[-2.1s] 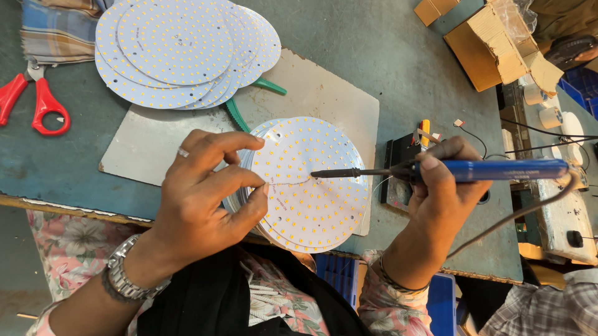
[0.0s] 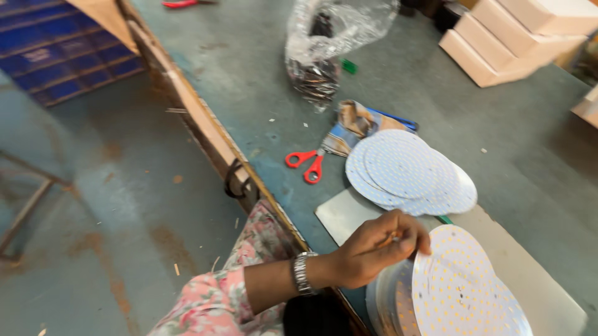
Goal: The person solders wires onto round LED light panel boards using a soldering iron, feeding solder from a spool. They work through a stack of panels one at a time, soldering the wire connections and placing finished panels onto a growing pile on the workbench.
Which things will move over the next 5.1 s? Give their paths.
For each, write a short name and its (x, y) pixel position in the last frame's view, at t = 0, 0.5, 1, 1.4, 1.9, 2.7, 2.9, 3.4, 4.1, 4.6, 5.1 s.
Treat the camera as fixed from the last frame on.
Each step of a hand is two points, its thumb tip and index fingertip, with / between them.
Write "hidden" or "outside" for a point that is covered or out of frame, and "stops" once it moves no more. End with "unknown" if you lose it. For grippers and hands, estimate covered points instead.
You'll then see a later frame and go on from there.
piece of solder wire: hidden (384, 149) (404, 214) (434, 314) (418, 297) (423, 300) (427, 306) (431, 315) (418, 285) (363, 238) (402, 280)
round LED panel: (454, 285) (428, 164) (405, 178) stops
round LED panel: (509, 313) (509, 313) (509, 313) (509, 313) (509, 313) (509, 313) (509, 313) (509, 313) (509, 313) (424, 248) (382, 176)
left hand: (406, 243)/(409, 244) (383, 152)/(384, 154) (420, 236)/(416, 233) (417, 304)/(413, 296) (394, 288)/(392, 279) (402, 292)/(399, 284) (407, 297)/(404, 289) (413, 305)/(410, 298) (401, 280)/(398, 274) (361, 210)/(360, 210) (399, 225)/(396, 223)

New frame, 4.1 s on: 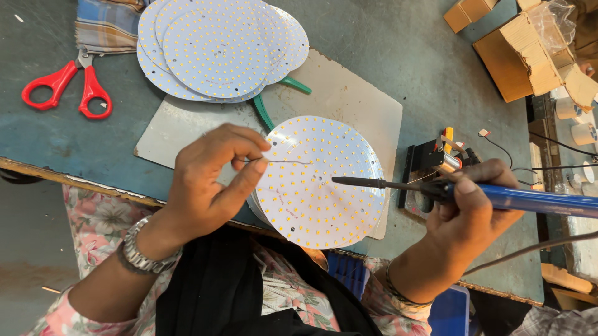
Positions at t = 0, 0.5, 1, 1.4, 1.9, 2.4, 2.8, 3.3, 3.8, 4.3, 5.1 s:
blue soldering iron: (464, 193) (491, 204) (466, 202) (443, 195) (440, 191) (441, 188) (461, 202) (442, 189) (460, 198) (450, 196) (460, 199)
piece of solder wire: (280, 162) (200, 148) (266, 166) (308, 177) (306, 173) (310, 173) (307, 183) (300, 170) (312, 198) stops
round LED panel: (320, 183) (269, 123) (209, 55) stops
left hand: (264, 167)/(258, 163) (173, 116)/(176, 115) (245, 106)/(242, 105) (291, 175)/(287, 166) (288, 172)/(284, 164) (294, 172)/(287, 165) (290, 182)/(284, 176) (284, 181)/(276, 177) (295, 212)/(289, 207) (299, 211)/(290, 209) (300, 208)/(291, 207)
right hand: (469, 184)/(472, 189) (507, 191)/(501, 198) (472, 191)/(463, 199) (440, 184)/(437, 188) (431, 179)/(431, 185) (431, 176)/(431, 182) (456, 190)/(451, 194) (427, 176)/(426, 185) (454, 186)/(450, 193) (440, 186)/(438, 191) (452, 186)/(450, 195)

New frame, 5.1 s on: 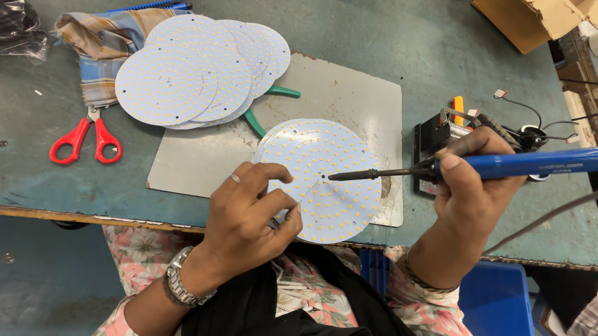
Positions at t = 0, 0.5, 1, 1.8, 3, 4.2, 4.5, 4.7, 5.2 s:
blue soldering iron: (460, 168) (448, 165) (474, 175) (452, 165) (483, 194) (443, 155) (445, 155) (446, 162) (462, 163)
piece of solder wire: (308, 193) (312, 194) (269, 197) (283, 208) (181, 143) (310, 186) (314, 185) (315, 186) (301, 184)
round LED panel: (321, 183) (321, 183) (319, 183) (320, 184) (178, 41) (174, 78) stops
left hand: (296, 207)/(286, 208) (300, 207)/(289, 207) (250, 207)/(255, 203) (259, 217)/(266, 212) (163, 50)/(167, 54) (299, 193)/(290, 190) (304, 194)/(294, 192) (304, 193)/(296, 192) (289, 194)/(281, 188)
right hand: (448, 157)/(450, 166) (434, 154)/(440, 159) (482, 160)/(472, 168) (439, 154)/(440, 160) (493, 185)/(479, 192) (430, 145)/(430, 155) (426, 146)/(432, 155) (424, 153)/(428, 160) (446, 152)/(445, 159)

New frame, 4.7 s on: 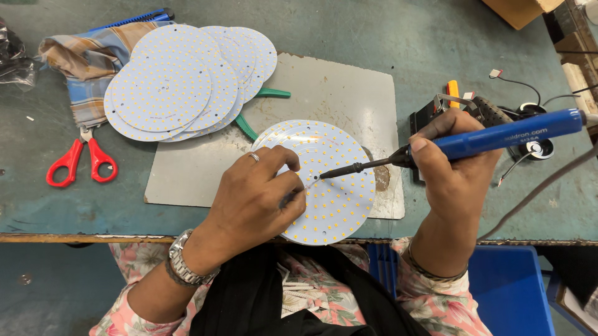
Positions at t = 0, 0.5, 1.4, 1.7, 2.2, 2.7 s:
blue soldering iron: (441, 149) (456, 149) (432, 147) (448, 151) (450, 151) (477, 154)
piece of solder wire: (311, 185) (297, 184) (303, 183) (298, 179) (276, 171) (254, 197)
left hand: (301, 194)/(292, 193) (285, 196)/(277, 191) (294, 195)/(286, 193) (288, 192)/(280, 188) (268, 182)/(260, 181) (236, 207)/(245, 202)
right hand: (418, 142)/(423, 149) (440, 139)/(439, 147) (412, 143)/(412, 145) (428, 146)/(428, 148) (435, 147)/(433, 151) (486, 143)/(476, 154)

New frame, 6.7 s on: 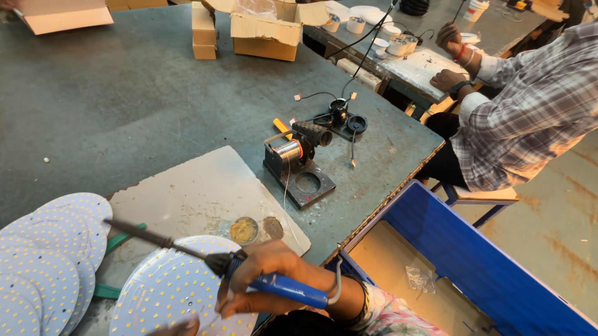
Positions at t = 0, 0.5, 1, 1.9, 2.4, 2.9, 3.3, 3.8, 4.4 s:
blue soldering iron: (234, 268) (229, 267) (286, 216) (278, 189) (259, 186) (240, 183) (248, 180) (248, 188) (256, 177)
long piece of solder wire: (211, 322) (204, 332) outside outside outside outside outside outside outside
right hand: (230, 316)/(241, 293) (231, 304)/(239, 288) (302, 236)/(276, 201) (268, 176)/(275, 185) (244, 176)/(251, 185) (224, 180)/(233, 187) (236, 171)/(241, 174) (235, 184)/(244, 191) (243, 170)/(249, 171)

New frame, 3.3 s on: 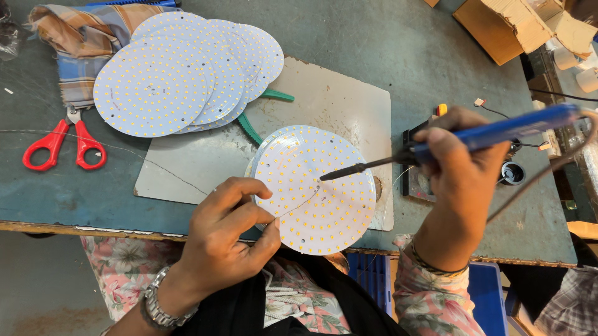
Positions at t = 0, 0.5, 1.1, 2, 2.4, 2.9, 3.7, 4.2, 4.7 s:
blue soldering iron: (439, 147) (435, 154) (453, 152) (446, 153) (485, 162) (491, 167) (442, 174) (435, 165) (434, 158)
long piece of solder wire: (278, 217) (276, 218) (273, 214) (274, 211) (249, 203) (148, 103) (281, 192) (281, 197) (283, 197)
round LED panel: (315, 192) (315, 192) (315, 192) (315, 192) (309, 192) (220, 86) (179, 87) stops
left hand: (274, 224)/(263, 223) (271, 227)/(258, 226) (268, 222)/(257, 219) (266, 217)/(263, 212) (220, 204)/(226, 199) (143, 115)/(144, 116) (276, 198)/(271, 192) (275, 204)/(268, 197) (277, 204)/(271, 198)
right hand: (440, 132)/(436, 137) (432, 142)/(424, 153) (451, 138)/(448, 141) (448, 141)/(447, 141) (525, 148)/(510, 156) (531, 162)/(502, 168) (449, 164)/(444, 165) (434, 154)/(426, 160) (431, 145)/(424, 153)

